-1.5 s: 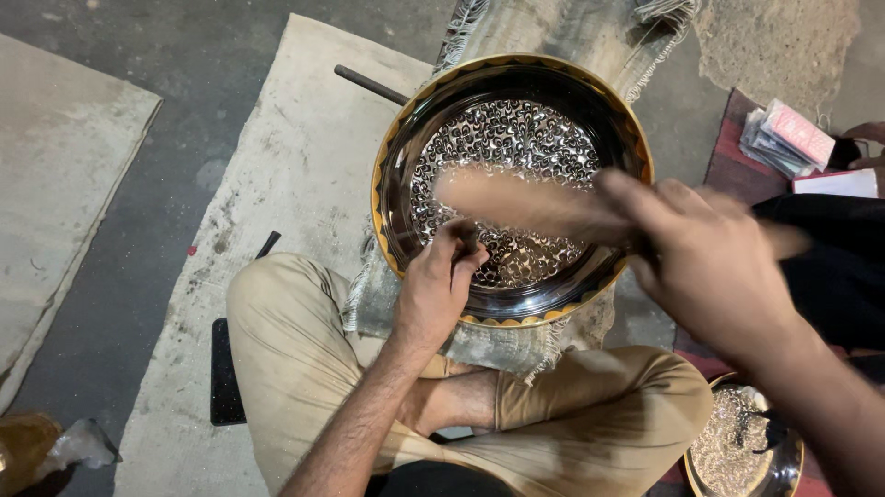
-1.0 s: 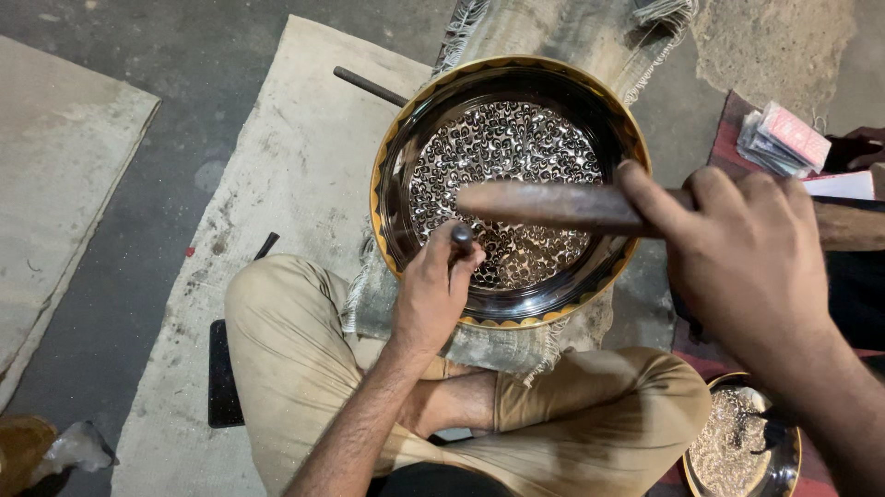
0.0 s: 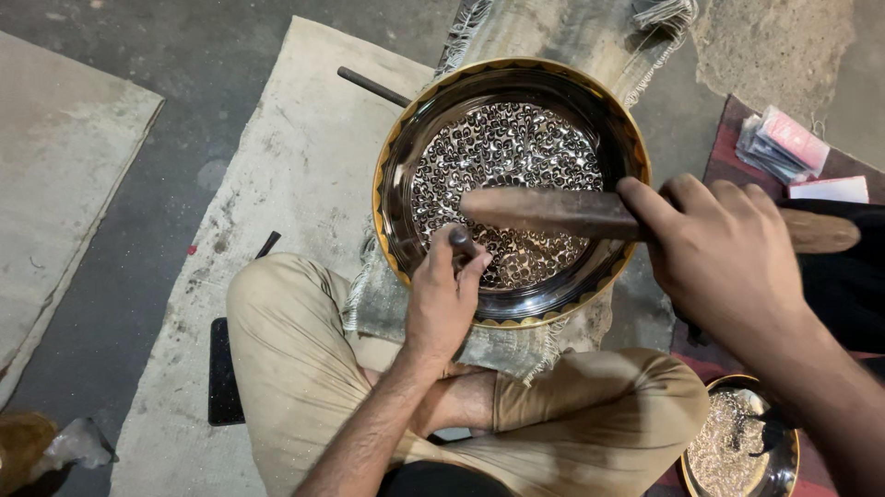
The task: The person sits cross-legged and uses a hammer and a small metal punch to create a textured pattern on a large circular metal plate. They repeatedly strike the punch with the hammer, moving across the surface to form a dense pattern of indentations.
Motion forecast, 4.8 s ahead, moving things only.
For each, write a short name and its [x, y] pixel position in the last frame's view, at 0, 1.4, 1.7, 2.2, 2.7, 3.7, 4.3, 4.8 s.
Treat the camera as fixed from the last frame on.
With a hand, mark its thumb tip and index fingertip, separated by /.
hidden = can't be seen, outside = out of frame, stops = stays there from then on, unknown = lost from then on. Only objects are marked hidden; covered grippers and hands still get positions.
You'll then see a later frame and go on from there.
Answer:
wooden mallet stick: [657, 220] [610, 202] [644, 215] [651, 218] [608, 196] [646, 241] [638, 361] [662, 373]
small metal punch: [463, 246] [463, 246] [465, 252] [466, 254] [459, 247] [488, 227] [544, 282] [547, 284]
left hand: [484, 257]/[461, 229] [478, 260]/[467, 244] [483, 260]/[467, 249] [481, 259]/[471, 249] [481, 256]/[456, 233] [503, 255]/[492, 222] [520, 291]/[560, 272] [520, 287]/[559, 275]
right hand: [661, 230]/[628, 182] [640, 236]/[600, 159] [655, 232]/[598, 171] [672, 226]/[609, 174] [643, 236]/[616, 143] [640, 310]/[691, 240] [593, 398]/[655, 374] [597, 392]/[640, 360]

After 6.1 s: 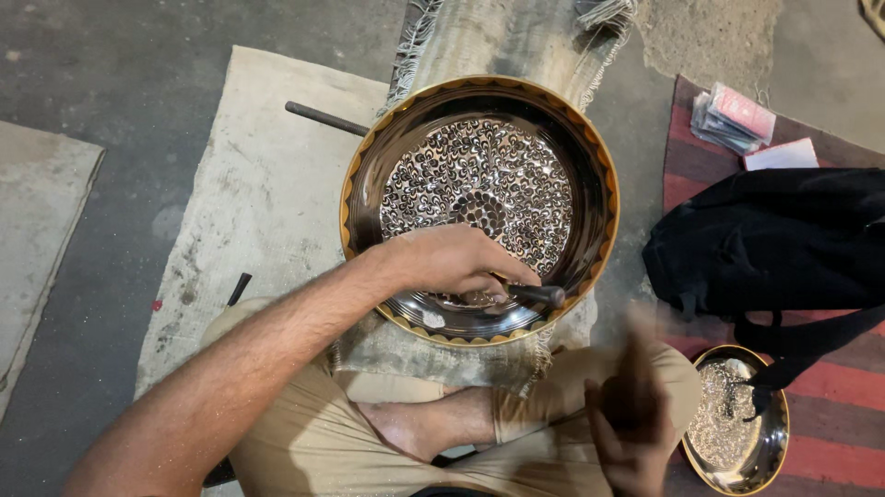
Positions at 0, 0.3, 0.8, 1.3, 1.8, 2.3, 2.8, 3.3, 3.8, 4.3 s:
wooden mallet stick: [636, 380] [610, 367] [631, 380] [620, 278] [649, 227] [696, 234] [583, 266] [592, 275] [595, 249] [588, 262]
small metal punch: [528, 293] [527, 294] [526, 302] [453, 230] [465, 255] [469, 264] [465, 260] [465, 272] [471, 264] [477, 261]
left hand: [500, 296]/[540, 284] [503, 302]/[540, 285] [493, 302]/[529, 293] [450, 262]/[462, 221] [477, 283]/[470, 239] [476, 282]/[468, 244] [476, 280]/[462, 236] [471, 282]/[466, 259] [476, 284]/[471, 244] [478, 285]/[475, 243]
right hand: [584, 395]/[628, 362] [598, 405]/[639, 367] [589, 403]/[627, 368] [571, 321]/[608, 287] [602, 279]/[646, 232] [617, 281]/[642, 246] [608, 298]/[607, 245] [602, 292]/[603, 248] [606, 295]/[609, 244] [615, 296]/[615, 241]

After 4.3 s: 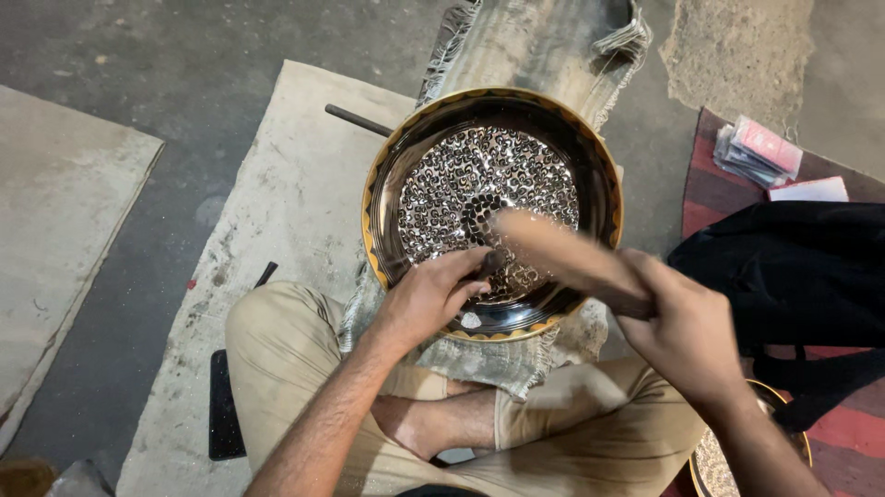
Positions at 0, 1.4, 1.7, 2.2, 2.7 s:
wooden mallet stick: [595, 272] [673, 350] [637, 353] [610, 349] [661, 364]
small metal punch: [488, 265] [526, 294] stops
left hand: [487, 287]/[488, 248] [507, 316]/[537, 287] stops
right hand: [620, 308]/[622, 253] [608, 383]/[628, 370] [604, 379]/[635, 348] [606, 385]/[639, 353] [603, 392]/[640, 387]

